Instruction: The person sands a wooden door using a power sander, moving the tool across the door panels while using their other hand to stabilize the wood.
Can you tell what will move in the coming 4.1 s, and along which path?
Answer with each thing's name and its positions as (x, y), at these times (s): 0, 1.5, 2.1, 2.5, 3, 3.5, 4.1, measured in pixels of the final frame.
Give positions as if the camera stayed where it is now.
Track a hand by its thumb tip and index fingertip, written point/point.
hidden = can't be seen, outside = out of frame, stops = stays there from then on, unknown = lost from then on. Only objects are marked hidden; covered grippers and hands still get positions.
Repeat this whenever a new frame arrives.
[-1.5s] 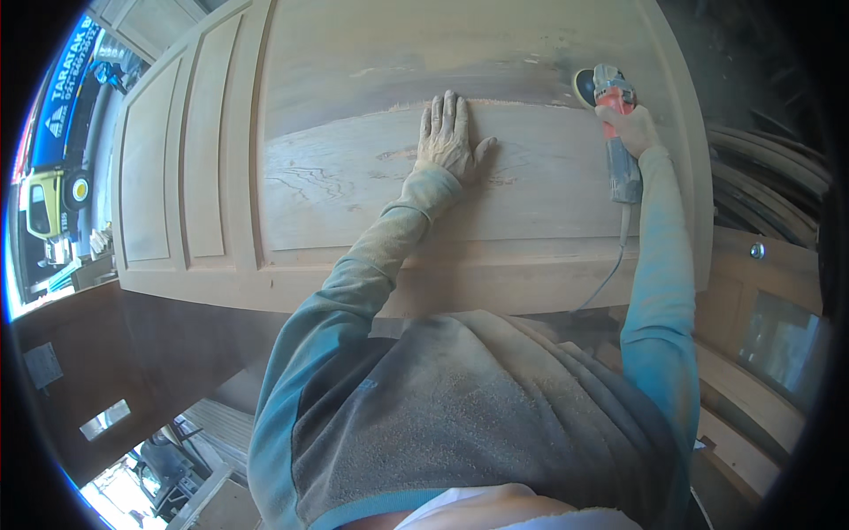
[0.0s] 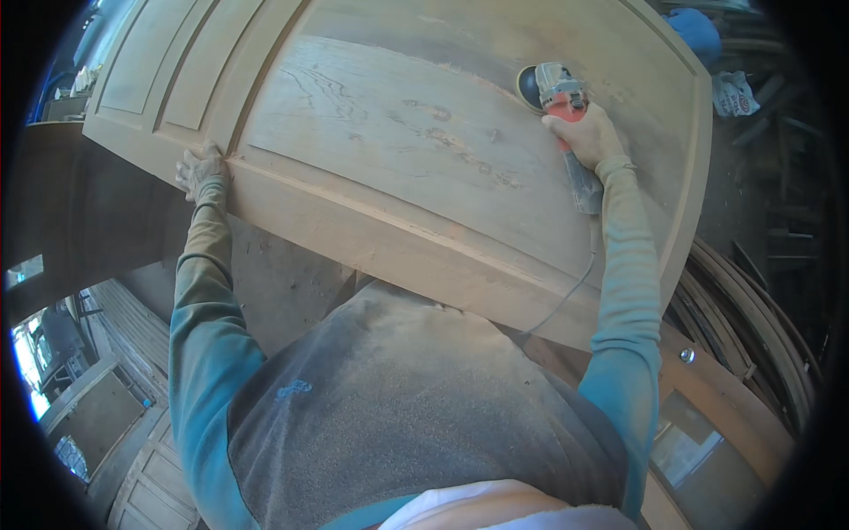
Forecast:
red and gray power sander: (566, 114) (529, 86) (506, 63) (487, 66) (426, 108) (654, 195) (589, 132)
right hand: (544, 122)/(556, 115) (512, 90)/(528, 83) (483, 80)/(500, 69) (466, 73)/(482, 63) (414, 117)/(444, 90) (637, 181)/(640, 186) (568, 135)/(579, 129)

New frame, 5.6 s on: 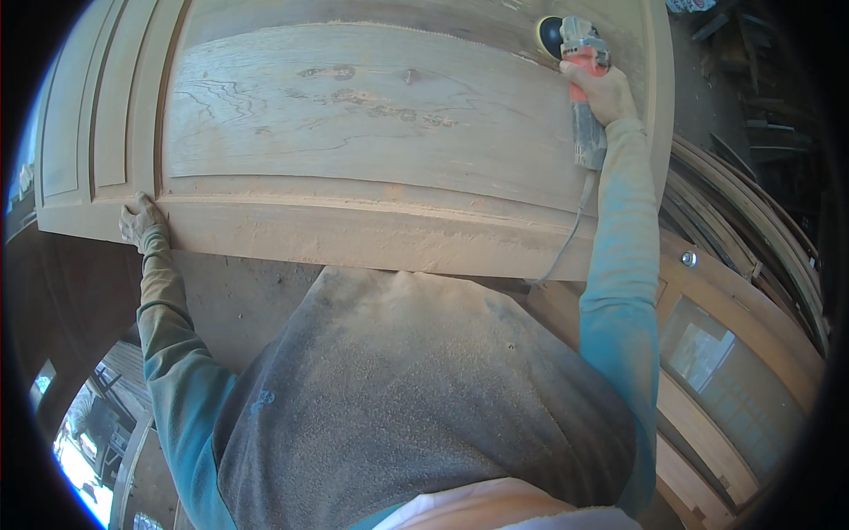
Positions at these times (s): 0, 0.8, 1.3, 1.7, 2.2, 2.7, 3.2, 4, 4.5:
red and gray power sander: (584, 74) (529, 57) (497, 33) (442, 20) (386, 20) (409, 58) (331, 100) (227, 84) (208, 57)
right hand: (562, 72)/(570, 73) (511, 57)/(519, 49) (470, 46)/(483, 31) (421, 29)/(438, 17) (364, 32)/(383, 11) (386, 77)/(408, 49) (314, 113)/(351, 86) (210, 105)/(250, 58) (191, 79)/(223, 47)

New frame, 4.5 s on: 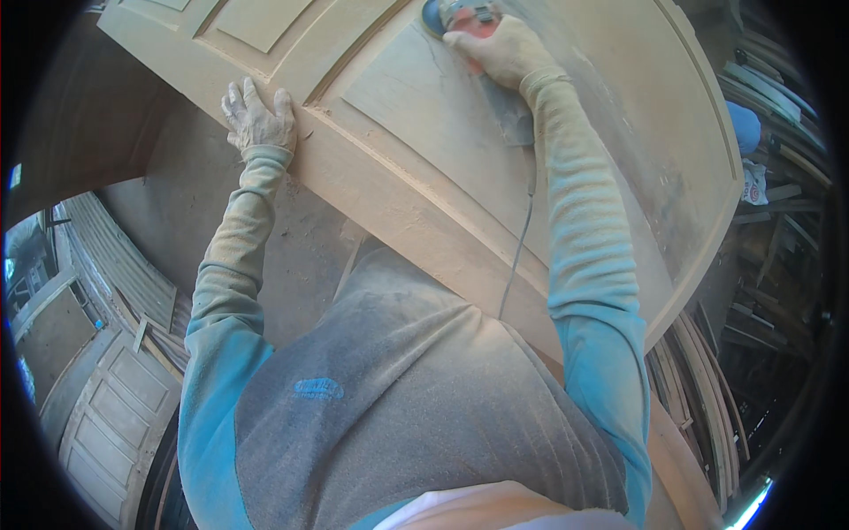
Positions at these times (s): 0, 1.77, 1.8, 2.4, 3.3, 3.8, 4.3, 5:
red and gray power sander: (476, 32) (528, 58) (530, 57) (637, 97) (528, 101) (600, 140) (617, 168) (649, 285)
left hand: (284, 92)/(245, 80) (279, 92)/(247, 78) (279, 90)/(247, 77) (272, 93)/(241, 80) (267, 98)/(237, 85) (269, 95)/(237, 84) (270, 90)/(237, 80) (558, 125)/(547, 69)
right hand: (456, 37)/(485, 34) (490, 83)/(516, 67) (495, 78)/(517, 64) (616, 83)/(621, 92) (525, 109)/(550, 82) (594, 139)/(603, 127) (604, 171)/(612, 162) (652, 276)/(652, 271)

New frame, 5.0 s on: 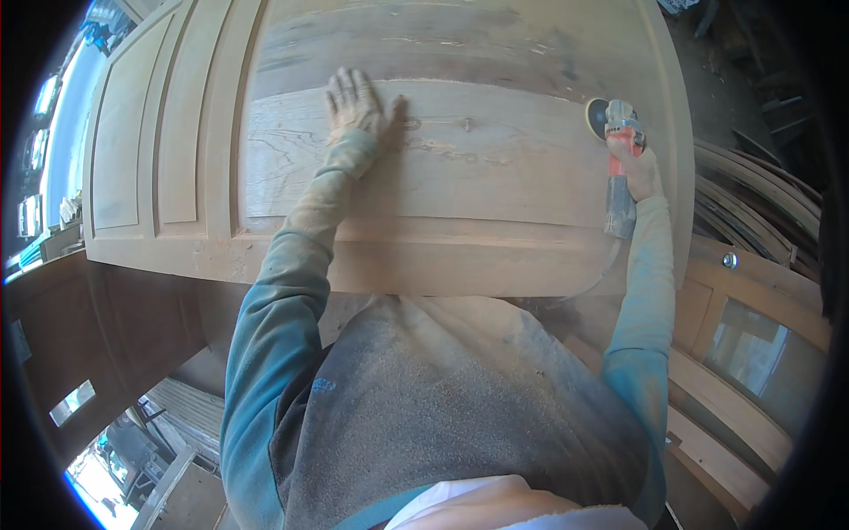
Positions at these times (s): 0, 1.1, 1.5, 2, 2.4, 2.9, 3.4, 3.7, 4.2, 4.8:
red and gray power sander: (622, 150) (467, 80) (476, 74) (472, 80) (455, 74) (439, 68) (432, 65) (417, 64) (398, 64) (372, 70)
left hand: (401, 102)/(357, 74) (300, 160)/(266, 143) (349, 110)/(330, 81) (377, 122)/(363, 88) (368, 129)/(356, 101) (442, 144)/(432, 132) (459, 60)/(456, 77) (436, 57)/(442, 57) (418, 58)/(426, 53) (380, 53)/(402, 47)
right hand: (612, 139)/(617, 135) (445, 92)/(472, 72) (453, 89)/(479, 71) (451, 91)/(471, 74) (435, 91)/(460, 66) (418, 87)/(445, 62) (413, 85)/(433, 67) (399, 86)/(421, 63) (382, 87)/(398, 62) (356, 84)/(368, 59)

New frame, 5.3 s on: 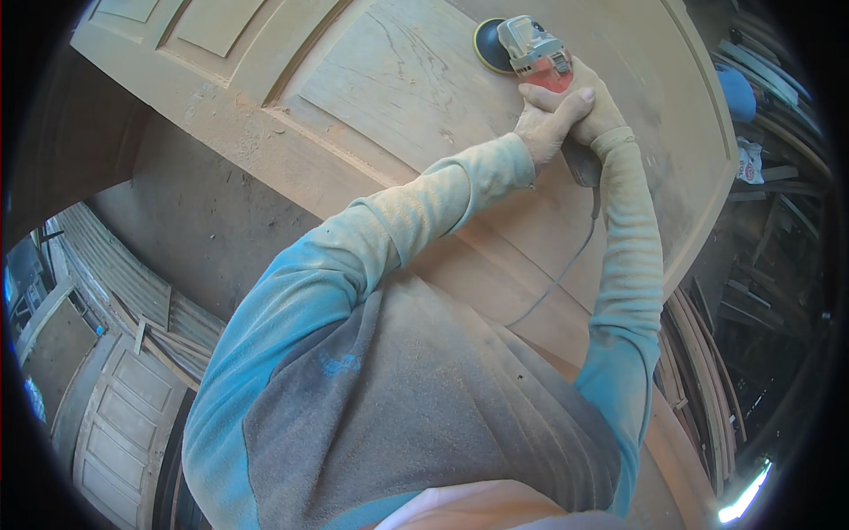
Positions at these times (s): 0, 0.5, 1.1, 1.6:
red and gray power sander: (548, 81) (503, 36) (644, 232) (624, 191)
left hand: (587, 90)/(576, 75) (537, 52)/(539, 61) (532, 125)/(529, 67) (463, 60)/(456, 15)
right hand: (535, 81)/(552, 66) (484, 53)/(519, 44) (637, 221)/(641, 213) (612, 185)/(622, 176)

